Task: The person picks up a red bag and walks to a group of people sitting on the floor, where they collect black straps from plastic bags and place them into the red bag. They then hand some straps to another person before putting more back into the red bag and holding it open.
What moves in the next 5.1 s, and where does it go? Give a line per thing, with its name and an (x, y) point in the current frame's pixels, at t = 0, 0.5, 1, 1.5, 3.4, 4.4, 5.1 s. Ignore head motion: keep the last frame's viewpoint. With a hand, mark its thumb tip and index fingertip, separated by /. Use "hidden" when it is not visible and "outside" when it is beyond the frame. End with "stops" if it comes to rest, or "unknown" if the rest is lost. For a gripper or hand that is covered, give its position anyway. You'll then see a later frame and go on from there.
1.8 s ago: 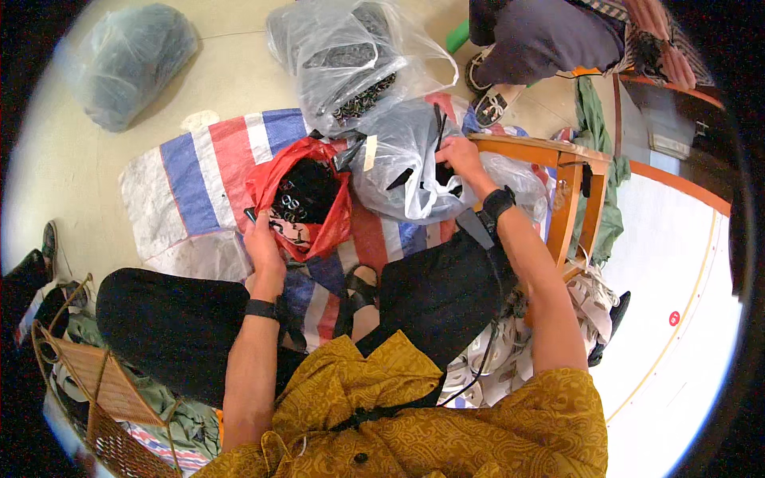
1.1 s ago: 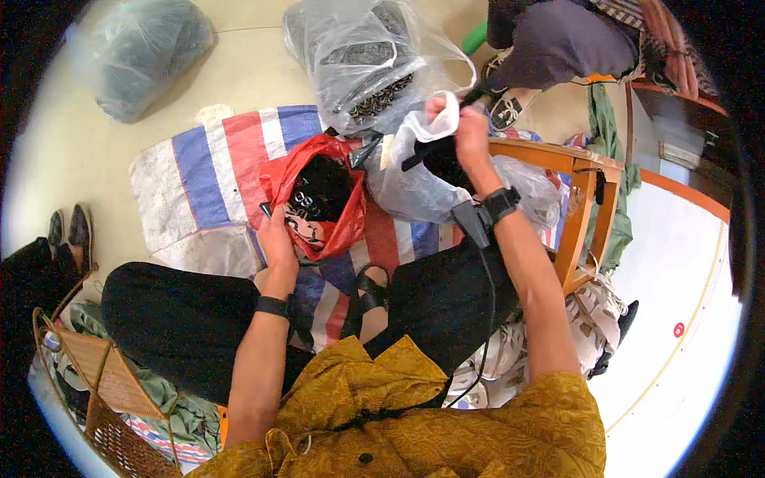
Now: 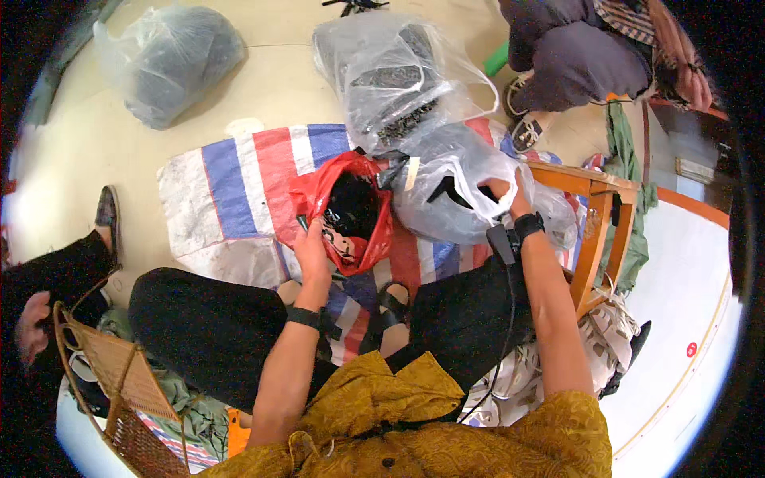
red bag with black handles: (344, 213) (351, 213) (342, 215) (343, 214) (332, 216) (336, 217) (326, 217)
bundle of black straps: hidden hidden hidden hidden hidden (498, 195) (354, 207)
left hand: (315, 219)/(323, 224) (330, 216)/(336, 224) (321, 222)/(329, 231) (319, 218)/(327, 227) (305, 226)/(313, 231) (310, 224)/(318, 233) (304, 228)/(311, 232)
right hand: (484, 186)/(489, 172) (483, 198)/(482, 183) (466, 182)/(469, 168) (473, 185)/(477, 175) (454, 194)/(442, 177) (507, 191)/(504, 171) (350, 198)/(343, 179)

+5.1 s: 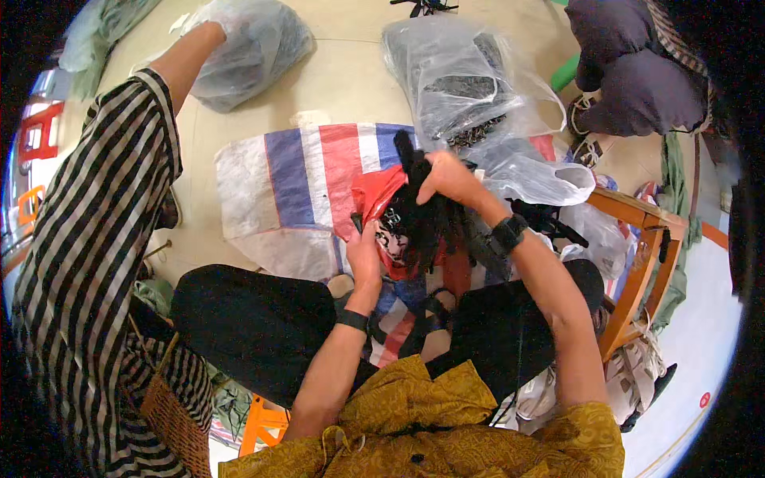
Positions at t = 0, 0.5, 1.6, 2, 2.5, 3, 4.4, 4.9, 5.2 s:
red bag with black handles: (394, 215) (399, 213) (408, 221) (420, 251) (454, 474) hidden hidden hidden hidden
bundle of black straps: (424, 209) (416, 241) (417, 227) (420, 259) outside hidden hidden hidden hidden
left hand: (371, 223)/(378, 228) (382, 229)/(383, 225) (388, 230)/(383, 233) (366, 270)/(371, 275) (303, 450)/(324, 445) unknown
right hand: (422, 200)/(416, 180) (375, 203)/(377, 190) (457, 255)/(462, 253) (487, 305)/(492, 306) outside unknown

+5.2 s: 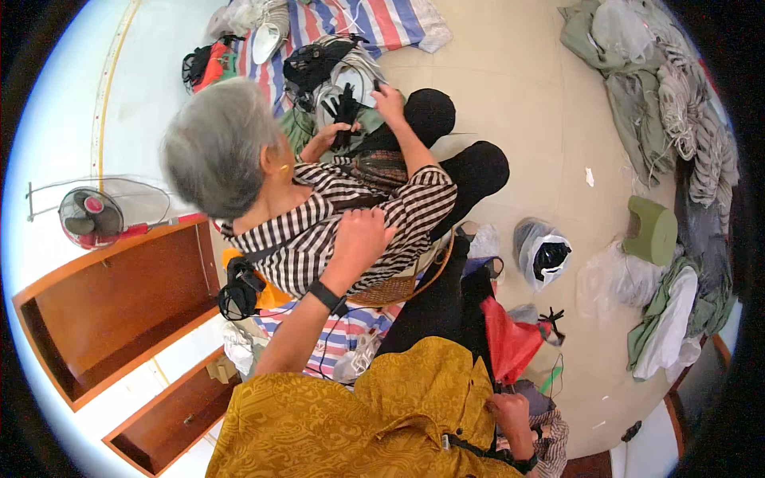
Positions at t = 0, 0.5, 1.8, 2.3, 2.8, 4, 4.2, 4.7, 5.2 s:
red bag with black handles: (508, 341) (490, 309) (490, 372) (488, 380) (481, 383) (480, 365) (477, 367) (487, 368) (505, 367)
left hand: (393, 229)/(375, 223) (392, 264)/(382, 250) (489, 356)/(490, 344) (539, 317)/(535, 306) (526, 307)/(522, 297) (429, 158)/(421, 154) (446, 231)/(447, 235) (390, 334)/(388, 332) (418, 193)/(419, 196)
right hand: (490, 406)/(493, 406) (484, 400)/(486, 396) (442, 420)/(443, 421) (438, 430)/(442, 427) (436, 430)/(438, 428) (443, 422)/(443, 420) (437, 419)/(437, 418) (442, 416)/(443, 414) (478, 419)/(477, 417)

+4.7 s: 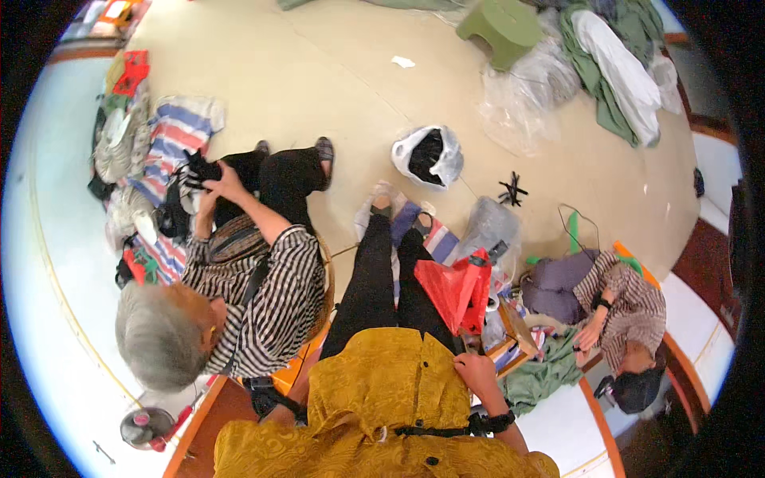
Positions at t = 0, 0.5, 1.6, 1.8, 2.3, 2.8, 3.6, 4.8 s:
red bag with black handles: (457, 292) (467, 277) (461, 95) (442, 44) outside outside (296, 13) (316, 22)
left hand: (335, 340)/(339, 339) (244, 240)/(252, 239) (309, 229)/(317, 227) (308, 215)/(322, 213) (308, 132)/(321, 129) (353, 84)/(362, 81) (432, 137)/(432, 137) (466, 156)/(464, 153)
right hand: (456, 366)/(458, 362) (489, 341)/(490, 339) (537, 120)/(538, 121) (505, 62)/(505, 61) outside outside outside outside

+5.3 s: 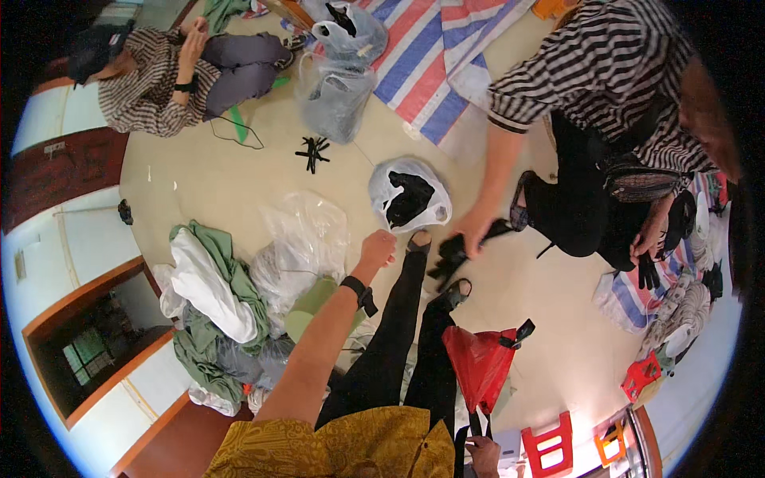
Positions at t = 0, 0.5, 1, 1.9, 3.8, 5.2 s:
red bag with black handles: (479, 363) (491, 383) (488, 364) (474, 396) (477, 367) (475, 382)
left hand: (390, 236)/(391, 238) (335, 186)/(336, 190) (322, 403)/(326, 398) (489, 373)/(483, 345) (441, 406)/(442, 410) (425, 425)/(432, 424)
right hand: (466, 447)/(469, 440) (467, 447)/(471, 444) (474, 440)/(475, 438) (446, 474)/(449, 474) (530, 363)/(545, 345) (539, 321)/(557, 301)

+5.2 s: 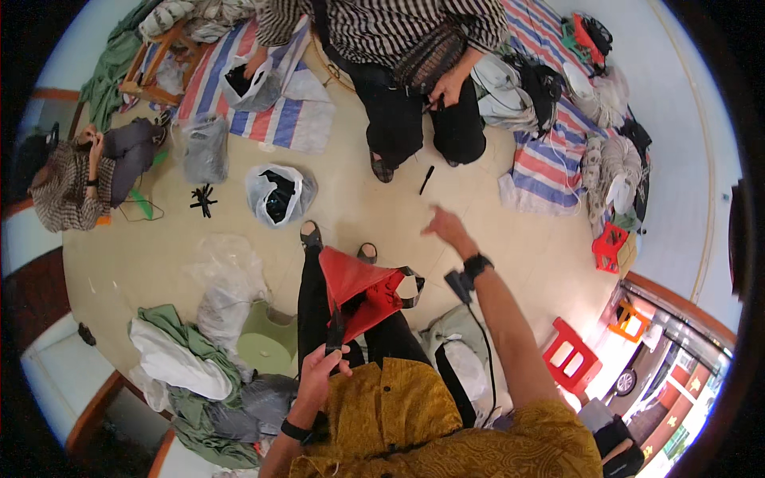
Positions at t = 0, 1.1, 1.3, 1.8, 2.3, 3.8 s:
red bag with black handles: (359, 293) (351, 301) (351, 303) (325, 315) (267, 319) (402, 294)
left hand: (335, 351)/(347, 351) (323, 369)/(334, 364) (324, 371)/(335, 367) (302, 383)/(314, 378) (255, 373)/(265, 369) (273, 206)/(264, 200)
right hand: (422, 231)/(428, 207) (395, 293)/(403, 282) (400, 296)/(406, 287) (371, 297)/(377, 286) (312, 307)/(315, 307) (420, 344)/(424, 338)

